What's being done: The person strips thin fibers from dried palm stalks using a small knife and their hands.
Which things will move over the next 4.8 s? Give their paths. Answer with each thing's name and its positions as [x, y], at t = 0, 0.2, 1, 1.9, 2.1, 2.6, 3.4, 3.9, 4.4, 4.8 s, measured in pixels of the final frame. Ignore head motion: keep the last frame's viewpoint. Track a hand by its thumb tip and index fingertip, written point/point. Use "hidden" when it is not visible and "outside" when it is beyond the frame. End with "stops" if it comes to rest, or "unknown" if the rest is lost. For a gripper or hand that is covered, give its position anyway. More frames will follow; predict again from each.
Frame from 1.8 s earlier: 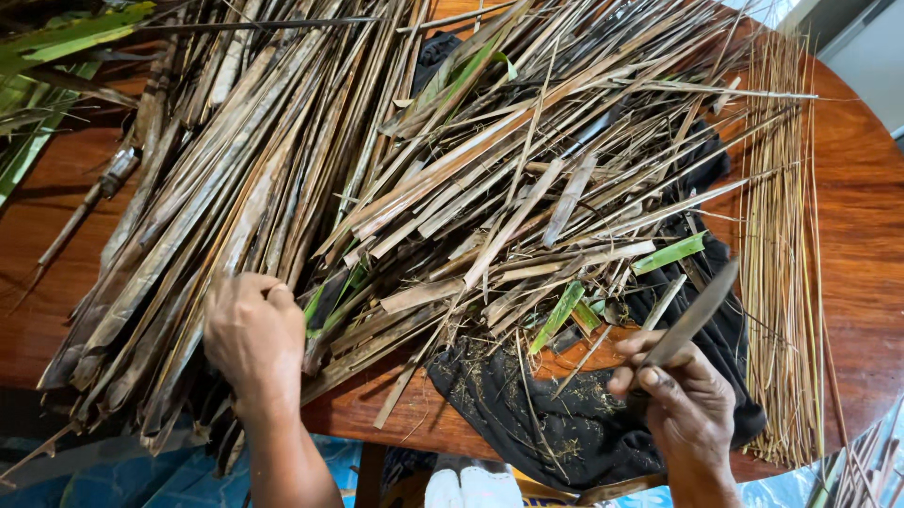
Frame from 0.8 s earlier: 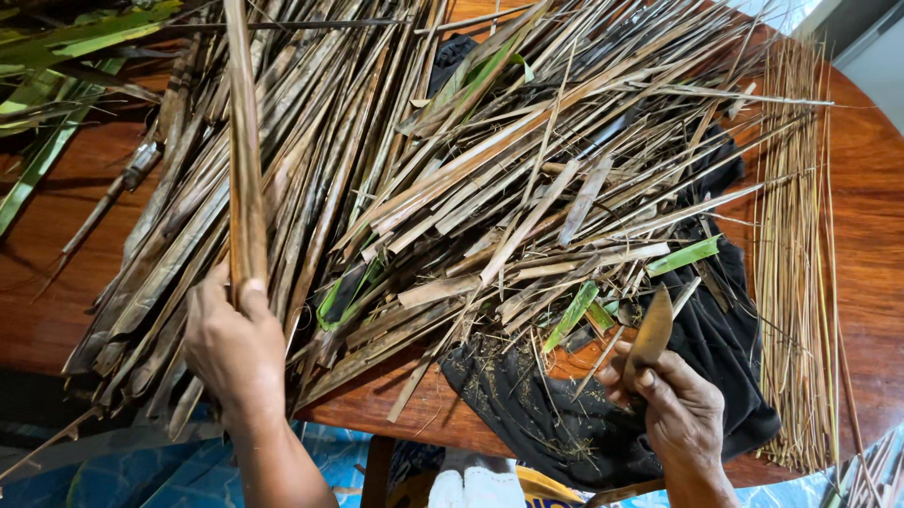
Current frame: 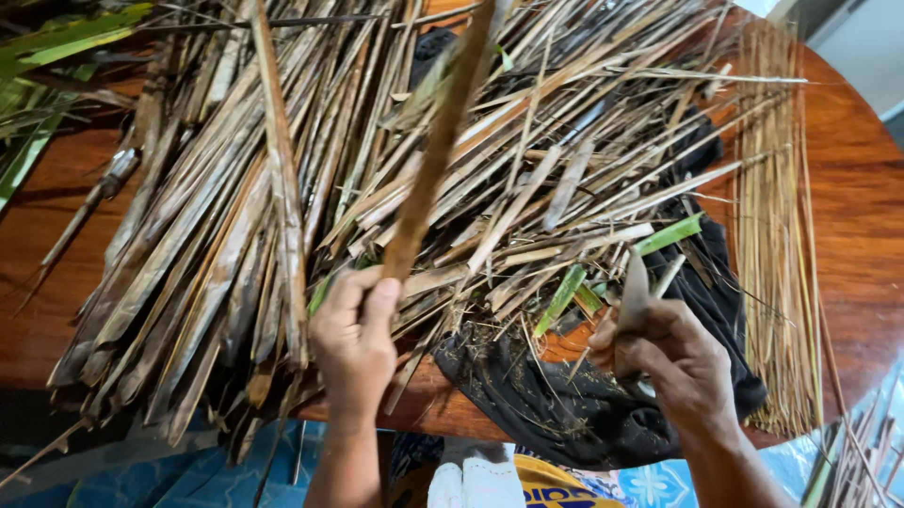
small knife: [633, 303] [632, 306] [522, 262] [528, 278] [525, 286] [539, 303] [515, 311] [521, 249] [608, 206] [620, 212]
dried brown palm stalk: [441, 141] [516, 150] [632, 152] [624, 167] [635, 169] [614, 188] [568, 206] [566, 191] [582, 217] [594, 220]
left hand: [390, 283]/[399, 289] [440, 272]/[443, 273] [503, 285]/[520, 274] [517, 275]/[542, 254] [516, 285]/[543, 282] [521, 309]/[527, 334] [492, 308]/[491, 328] [496, 300]/[503, 324] [434, 308]/[454, 306] [446, 312]/[394, 253]
right hand: [621, 346]/[622, 326] [630, 337]/[612, 305] [542, 289]/[529, 246] [546, 301]/[527, 244] [542, 304]/[517, 255] [568, 317]/[547, 286] [540, 326]/[504, 282] [541, 283]/[530, 252] [605, 235]/[609, 198] [621, 233]/[619, 190]

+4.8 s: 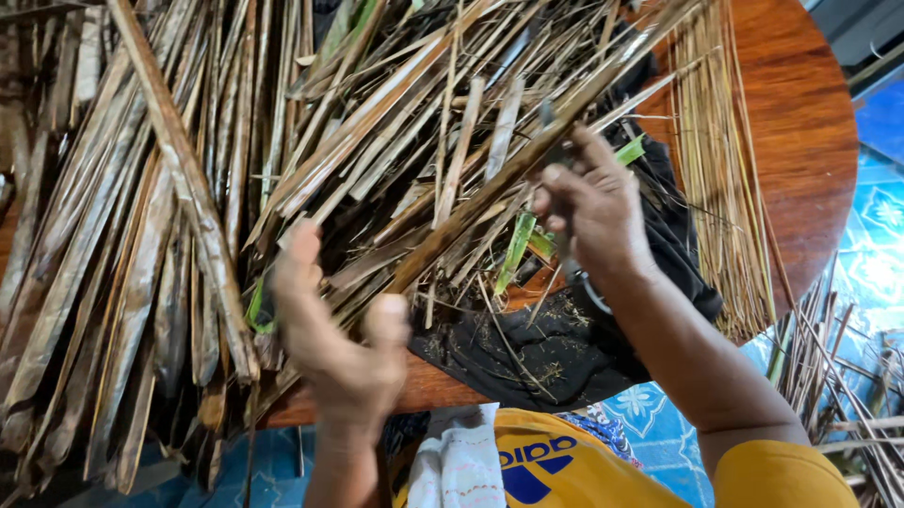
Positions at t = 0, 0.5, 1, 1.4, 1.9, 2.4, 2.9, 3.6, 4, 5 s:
small knife: [554, 144] [524, 170] [816, 76] [637, 131] [484, 199] [555, 74] [464, 203] [525, 131] [439, 254] [463, 209]
dried brown palm stalk: [530, 158] [505, 190] [320, 185] [358, 154] [405, 157] [462, 160] [488, 167] [493, 191] [443, 207] [447, 245]
dried palm leaf strip: hidden hidden hidden hidden [309, 292] [361, 202] stops
left hand: [381, 287]/[308, 235] [440, 253]/[451, 236] [237, 291]/[228, 271] [352, 186]/[324, 163] [385, 180]/[399, 161] [423, 233]/[386, 231] [407, 235]/[425, 231] [423, 277]/[437, 293] [426, 284]/[441, 282] [441, 313]/[457, 314]
right hand: [558, 167]/[550, 121] [534, 191]/[525, 155] [815, 82]/[819, 73] [634, 158]/[639, 101] [503, 219]/[468, 163] [561, 105]/[541, 87] [477, 213]/[455, 189] [533, 116]/[524, 135] [457, 254]/[424, 252] [486, 210]/[455, 205]

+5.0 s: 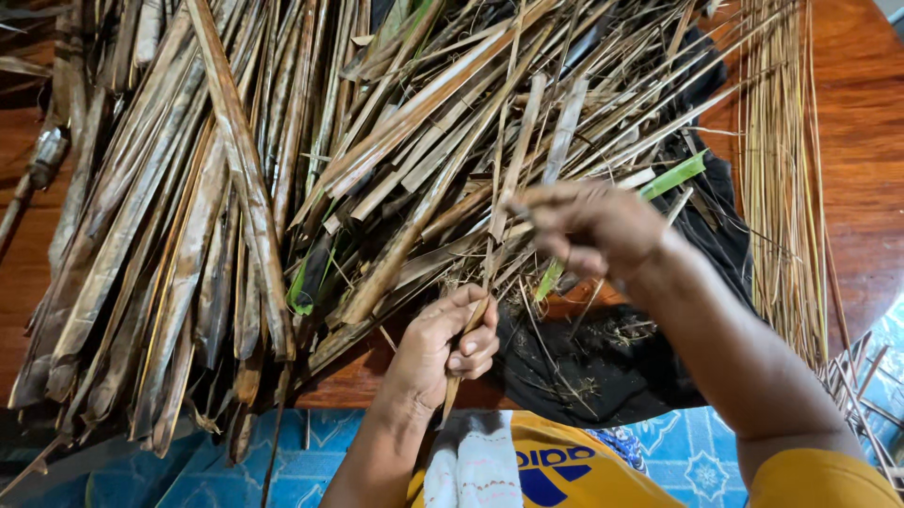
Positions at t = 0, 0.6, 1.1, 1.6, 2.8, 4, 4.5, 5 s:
small knife: [520, 212] [488, 270] [475, 288] [544, 153] [551, 170] [480, 248] [480, 248] [491, 224]
dried brown palm stalk: [497, 247] [486, 250] [478, 255] [496, 220] [509, 219] [476, 235] stops
left hand: [482, 315]/[499, 318] [470, 292]/[488, 296] [434, 292]/[449, 290] [410, 318]/[424, 306] [447, 296]/[459, 294] [444, 249]/[458, 244] [446, 242]/[462, 228] [453, 255]/[465, 244]
right hand: [543, 215]/[512, 206] [508, 274]/[477, 255] [497, 291]/[462, 280] [556, 163]/[526, 145] [567, 168]/[544, 145] [495, 257]/[470, 230] [492, 261]/[466, 226] [502, 235]/[486, 208]

